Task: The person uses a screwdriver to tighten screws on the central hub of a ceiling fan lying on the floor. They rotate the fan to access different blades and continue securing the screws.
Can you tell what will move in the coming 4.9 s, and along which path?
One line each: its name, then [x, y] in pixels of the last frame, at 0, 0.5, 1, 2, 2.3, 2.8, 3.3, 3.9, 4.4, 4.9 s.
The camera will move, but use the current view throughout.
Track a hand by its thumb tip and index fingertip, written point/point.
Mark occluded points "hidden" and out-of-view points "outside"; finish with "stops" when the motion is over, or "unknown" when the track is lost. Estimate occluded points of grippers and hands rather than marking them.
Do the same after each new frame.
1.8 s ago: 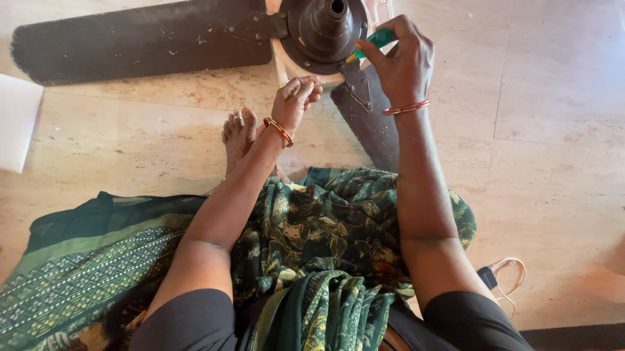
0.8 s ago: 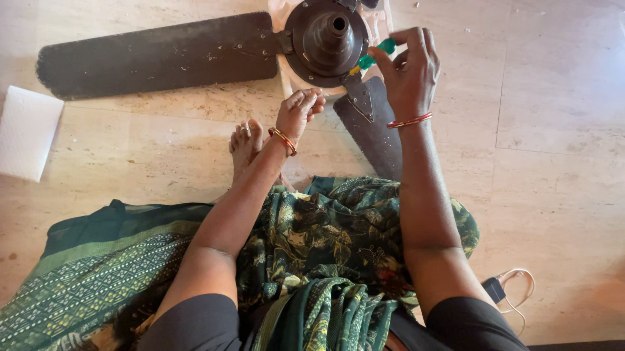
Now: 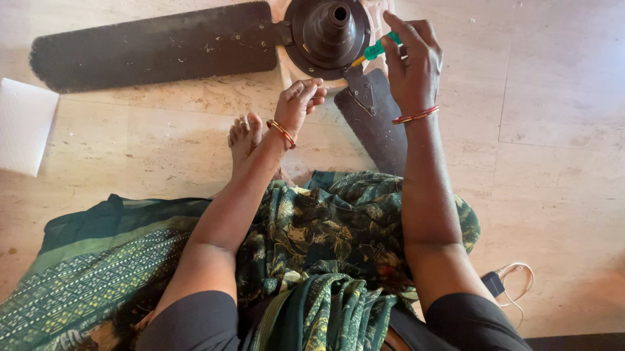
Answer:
left hand: [312, 85]/[320, 84] [311, 85]/[319, 83] [311, 86]/[320, 84] [314, 86]/[321, 85] [312, 87]/[319, 88] [312, 87]/[320, 86] [315, 90]/[320, 88] [315, 108]/[313, 105] [307, 99]/[305, 95] [294, 95]/[289, 89]
right hand: [385, 36]/[387, 13] [383, 41]/[401, 34] [383, 39]/[401, 18] [369, 52]/[373, 34] [370, 36]/[392, 41] [380, 57]/[382, 40] [391, 41]/[401, 32] [386, 46]/[397, 35] [380, 44]/[384, 31] [398, 41]/[406, 32]

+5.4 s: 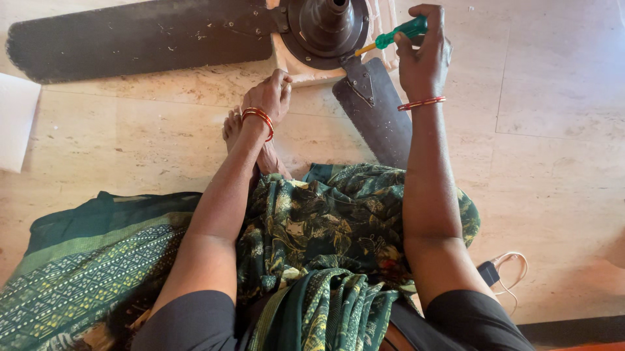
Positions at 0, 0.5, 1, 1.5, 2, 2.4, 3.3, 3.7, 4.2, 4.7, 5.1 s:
green-handled screwdriver: [383, 41] [383, 41] [379, 42] [375, 41] [361, 44] [358, 47] [355, 47] [356, 53] [356, 49] [356, 43] [354, 52]
right hand: [397, 35]/[414, 13] [399, 35]/[414, 13] [395, 37]/[408, 15] [387, 38]/[393, 16] [367, 42]/[374, 26] [359, 29]/[385, 15] [361, 27]/[377, 15] [348, 49]/[352, 44] [360, 56]/[360, 48] [357, 46]/[364, 27] [361, 56]/[359, 46]

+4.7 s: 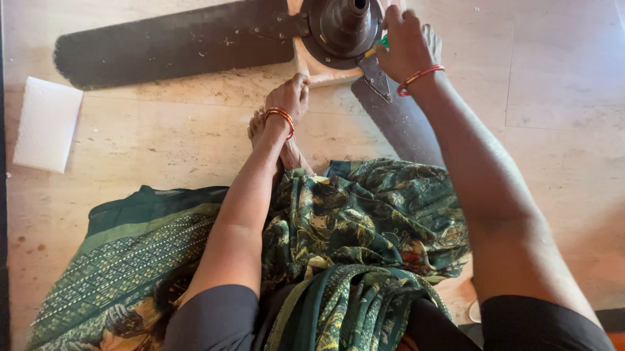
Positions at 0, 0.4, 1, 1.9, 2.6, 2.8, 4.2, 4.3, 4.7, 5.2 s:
green-handled screwdriver: [381, 44] [379, 52] [392, 49] [404, 61] [401, 63] [410, 57] hidden hidden [380, 53] [382, 59]
right hand: [382, 47]/[389, 28] [386, 56]/[384, 47] [397, 50]/[406, 43] [412, 70]/[418, 57] [411, 68]/[418, 57] [419, 61]/[426, 53] [384, 60]/[389, 63] [383, 57]/[386, 60] [387, 45]/[389, 52] [392, 59]/[383, 50]

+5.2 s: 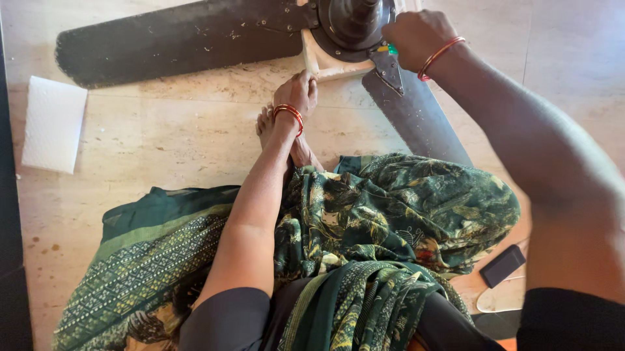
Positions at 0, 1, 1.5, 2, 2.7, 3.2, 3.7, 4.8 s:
green-handled screwdriver: [391, 49] [396, 43] [398, 40] [387, 43] [443, 54] [429, 58] stops
left hand: [312, 80]/[312, 79] [312, 80]/[311, 79] [312, 81]/[311, 80] [312, 89]/[310, 87] [330, 134]/[318, 130] stops
right hand: [402, 48]/[392, 39] [394, 45]/[392, 45] [412, 46]/[419, 49] [391, 41]/[401, 26] [444, 60]/[447, 43] [427, 64]/[432, 52] [435, 68]/[428, 53] [438, 62]/[422, 55]

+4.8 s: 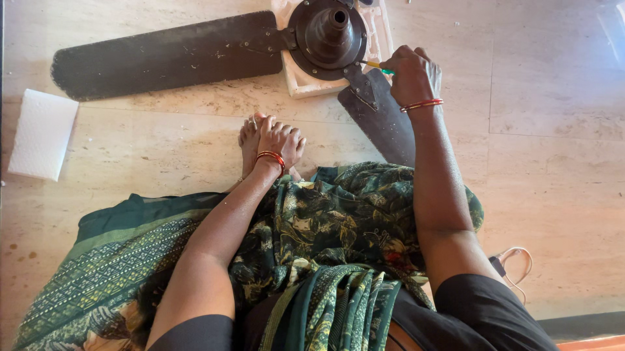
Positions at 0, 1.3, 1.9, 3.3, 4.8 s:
green-handled screwdriver: [385, 68] [374, 52] [365, 39] [382, 46] [382, 44]
left hand: [303, 139]/[294, 136] [305, 139]/[294, 135] [374, 58]/[367, 45] [368, 55]/[369, 46] [368, 52]/[368, 45]
right hand: [397, 72]/[382, 66] [385, 52]/[377, 46] [372, 44]/[373, 34] [382, 46]/[391, 31] [382, 42]/[393, 31]

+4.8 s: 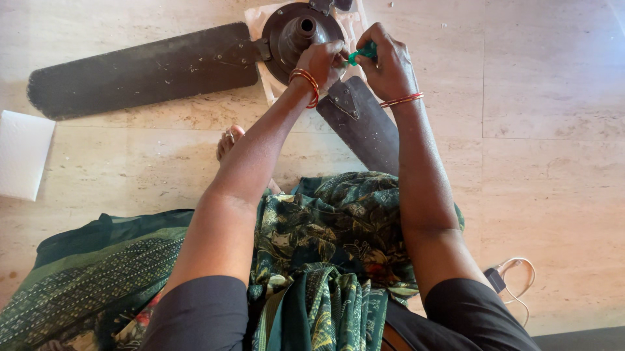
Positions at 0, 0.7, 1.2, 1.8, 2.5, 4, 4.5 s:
green-handled screwdriver: [354, 59] [352, 57] [357, 60] [374, 53] [365, 52] [360, 52] [358, 52]
left hand: [346, 64]/[346, 58] [345, 61]/[347, 52] [334, 60]/[339, 61] [338, 69]/[326, 67] [333, 63]/[329, 67] stops
right hand: [355, 57]/[365, 45] [352, 56]/[363, 44] [358, 57]/[367, 46] [379, 53]/[392, 41] [367, 51]/[377, 39] [362, 53]/[372, 41] [359, 54]/[367, 42]

